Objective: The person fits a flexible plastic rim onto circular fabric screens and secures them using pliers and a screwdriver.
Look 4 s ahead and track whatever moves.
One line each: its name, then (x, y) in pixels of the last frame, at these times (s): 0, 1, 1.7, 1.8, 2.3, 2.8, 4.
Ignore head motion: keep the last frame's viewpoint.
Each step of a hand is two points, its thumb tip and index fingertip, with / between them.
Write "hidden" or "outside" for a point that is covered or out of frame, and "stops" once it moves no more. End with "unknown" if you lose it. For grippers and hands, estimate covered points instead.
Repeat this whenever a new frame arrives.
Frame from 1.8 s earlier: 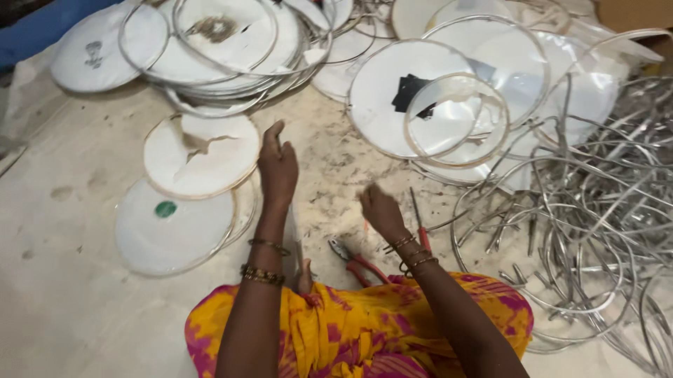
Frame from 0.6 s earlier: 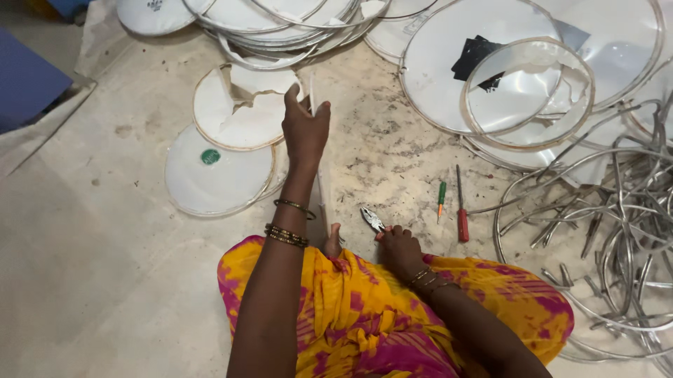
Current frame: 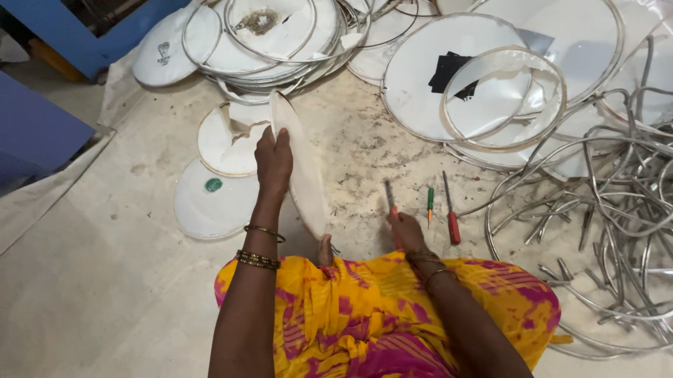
white round screen with metal rim: (301, 166) (316, 154) (316, 150) (318, 150) (320, 141) (307, 141) (325, 141)
red-handled pliers: (393, 213) (354, 226) (344, 230) (343, 235) (342, 220) (335, 254) (358, 236)
curved silver rim strip: hidden hidden hidden hidden hidden (326, 216) (347, 235)
left hand: (284, 131)/(282, 128) (305, 114)/(297, 113) (312, 120)/(292, 114) (319, 127)/(296, 117) (321, 119)/(309, 112) (298, 115)/(282, 109) (318, 86)/(308, 80)
right hand: (388, 215)/(389, 224) (372, 240)/(351, 240) (352, 245)/(339, 241) (345, 243)/(337, 243) (342, 231)/(331, 227) (332, 270)/(317, 257) (350, 252)/(351, 253)

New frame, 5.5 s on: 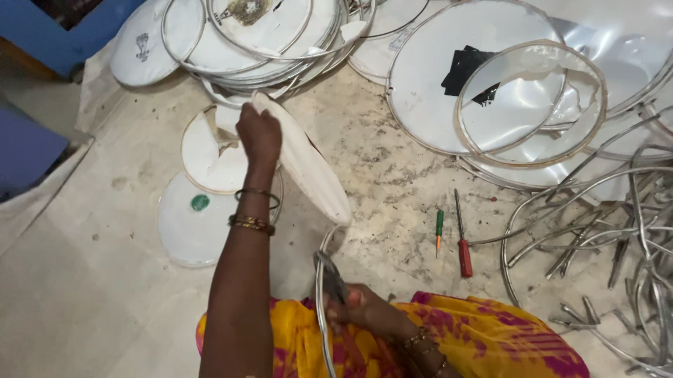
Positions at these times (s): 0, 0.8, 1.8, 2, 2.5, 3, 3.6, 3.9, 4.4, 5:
white round screen with metal rim: (303, 160) (306, 168) (325, 173) (321, 165) (318, 153) (332, 136) (321, 156) (322, 187) (266, 271) (258, 271)
red-handled pliers: (336, 298) (335, 280) (363, 285) (350, 286) (338, 258) (357, 238) (356, 260) (352, 276) (368, 274) (372, 241)
curved silver rim strip: (321, 310) (300, 320) (352, 318) (333, 323) (310, 319) (369, 309) (379, 325) (392, 350) (457, 199) (442, 174)
left hand: (268, 113)/(258, 107) (298, 159)/(271, 138) (311, 92)/(299, 88) (319, 116)/(287, 100) (310, 131)/(285, 116) (322, 98)/(306, 89) (310, 98)/(283, 79) (320, 187)/(303, 174) (292, 231)/(265, 233) (301, 218)/(278, 224)
right hand: (329, 307)/(330, 307) (328, 294)/(314, 272) (354, 300)/(353, 293) (340, 303)/(343, 296) (328, 267)/(322, 260) (345, 249)/(339, 251) (342, 270)/(330, 257) (337, 287)/(325, 272) (367, 263)/(354, 262) (366, 220)/(373, 230)

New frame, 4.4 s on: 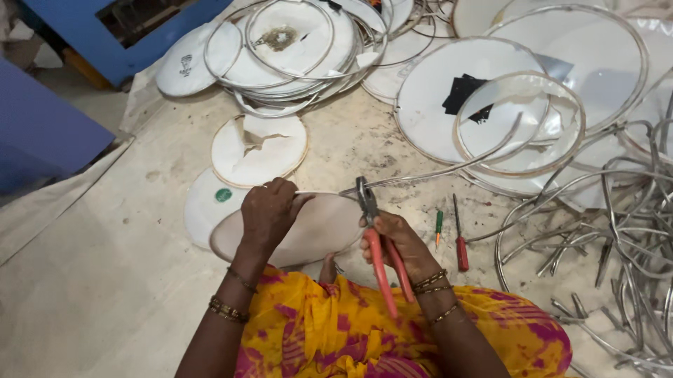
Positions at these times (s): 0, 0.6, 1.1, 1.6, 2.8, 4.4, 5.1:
white round screen with metal rim: (289, 229) (283, 228) (269, 234) (261, 238) (261, 225) (235, 201) (286, 192)
red-handled pliers: (376, 233) (369, 212) (365, 223) (338, 236) (373, 205) (602, 192) (395, 256)
curved silver rim strip: (452, 169) (441, 151) (405, 174) (335, 194) (390, 121) hidden hidden
left hand: (313, 196)/(291, 196) (323, 184)/(303, 188) (301, 194)/(280, 203) (276, 199)/(256, 210) (262, 167)/(248, 181) (169, 206)/(176, 220) (221, 213)/(231, 231)
right hand: (377, 222)/(365, 225) (377, 190)/(381, 203) (368, 205)/(366, 216) (344, 220)/(338, 230) (360, 195)/(370, 199) (645, 193)/(625, 187) (389, 251)/(393, 248)

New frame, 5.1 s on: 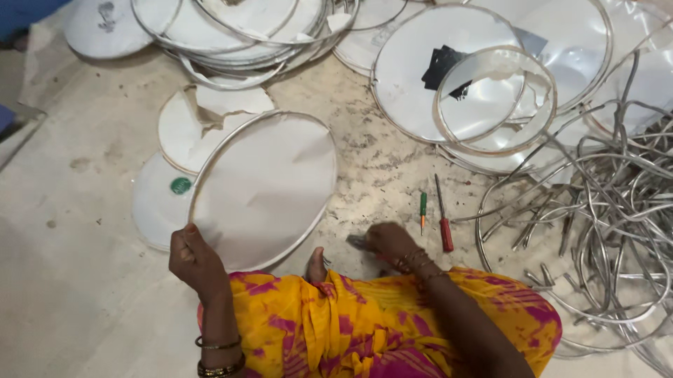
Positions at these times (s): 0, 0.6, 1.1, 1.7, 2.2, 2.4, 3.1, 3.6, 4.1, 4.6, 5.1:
white round screen with metal rim: (263, 192) (267, 198) (281, 192) (296, 211) outside outside outside outside outside outside outside
green and orange screwdriver: (423, 209) (406, 205) (321, 224) (335, 245) hidden hidden outside outside outside outside outside
left hand: (188, 225)/(201, 244) (207, 220)/(214, 227) (273, 228)/(260, 206) (349, 263)/(338, 225) outside/(322, 332) outside outside/(151, 375) outside/(153, 377) outside/(160, 377) (194, 377)/(152, 364) (194, 374)/(154, 361)
right hand: (370, 240)/(373, 236) (413, 208)/(409, 199) (346, 205)/(337, 188) (336, 200)/(339, 200) outside/(426, 365) (475, 365)/(416, 333) (411, 290)/(409, 285) (345, 331)/(329, 321) (323, 333)/(308, 321) (319, 319)/(283, 307) (318, 333)/(296, 298)

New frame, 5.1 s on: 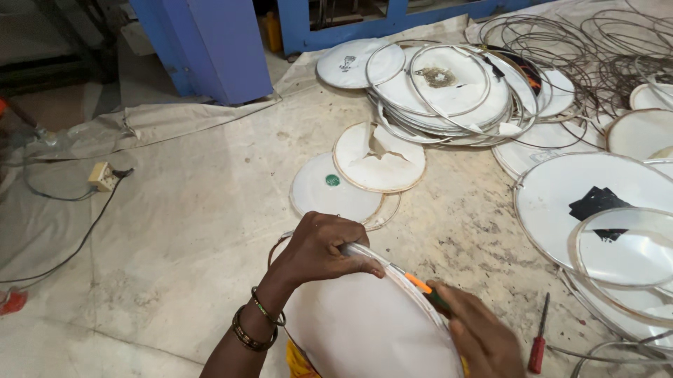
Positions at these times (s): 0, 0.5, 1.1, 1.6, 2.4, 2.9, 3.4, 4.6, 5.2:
white round screen with metal rim: (366, 323) (358, 327) (366, 330) (345, 318) (348, 315) (345, 314) (343, 314) (369, 302) (360, 308)
green and orange screwdriver: (429, 293) (405, 280) (430, 267) (407, 261) (345, 286) (333, 300) (345, 322) (403, 352) (372, 354)
left hand: (381, 275)/(357, 254) (366, 291)/(343, 264) (374, 279)/(350, 258) (373, 250)/(345, 241) (373, 248)/(360, 236) (374, 247)/(356, 236) (362, 245)/(346, 237) (320, 312)/(322, 313) (313, 319)/(316, 323)
right hand: (453, 318)/(441, 287) (414, 289)/(401, 271) (448, 277)/(433, 258) (417, 276)/(414, 250) (333, 303)/(347, 266) (337, 305)/(343, 287) (329, 334)/(344, 314) (402, 370)/(396, 347) (384, 370)/(376, 347)

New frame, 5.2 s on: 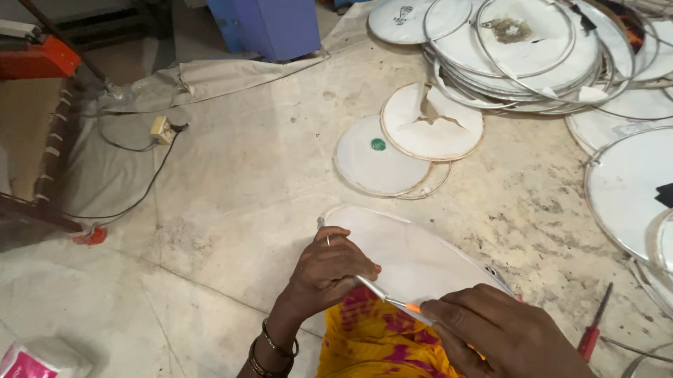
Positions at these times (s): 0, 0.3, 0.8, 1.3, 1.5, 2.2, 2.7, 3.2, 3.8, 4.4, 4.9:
white round screen with metal rim: (415, 268) (418, 270) (477, 301) (612, 341) outside outside outside outside outside outside outside
green and orange screwdriver: (426, 314) (440, 312) (551, 315) outside outside outside outside outside outside outside outside
left hand: (366, 273)/(369, 277) (379, 276)/(383, 274) (448, 286)/(457, 274) (573, 299)/(580, 280) (664, 264)/(666, 226) outside outside outside outside outside outside
right hand: (438, 330)/(431, 308) (460, 338)/(447, 311) (592, 364)/(562, 318) outside outside outside outside outside outside outside outside

